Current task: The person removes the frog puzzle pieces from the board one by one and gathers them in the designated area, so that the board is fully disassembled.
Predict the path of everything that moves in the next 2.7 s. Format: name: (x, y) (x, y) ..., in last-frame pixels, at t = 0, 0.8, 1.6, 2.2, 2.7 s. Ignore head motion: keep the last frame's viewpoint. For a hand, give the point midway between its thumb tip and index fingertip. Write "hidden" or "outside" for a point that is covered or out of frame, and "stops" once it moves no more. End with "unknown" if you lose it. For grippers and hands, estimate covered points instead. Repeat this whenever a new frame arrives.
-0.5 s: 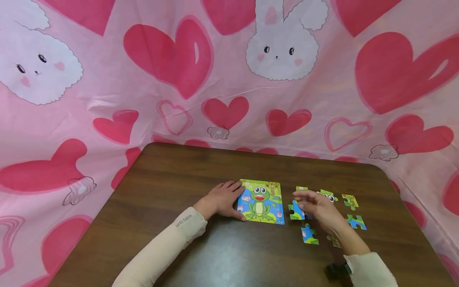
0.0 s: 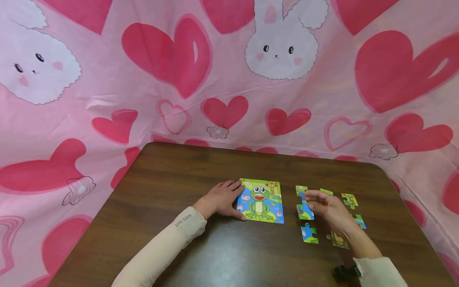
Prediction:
blue and green corner puzzle piece: (306, 210) (333, 219) (368, 244) stops
right hand: (307, 200) (334, 208) (368, 232) stops

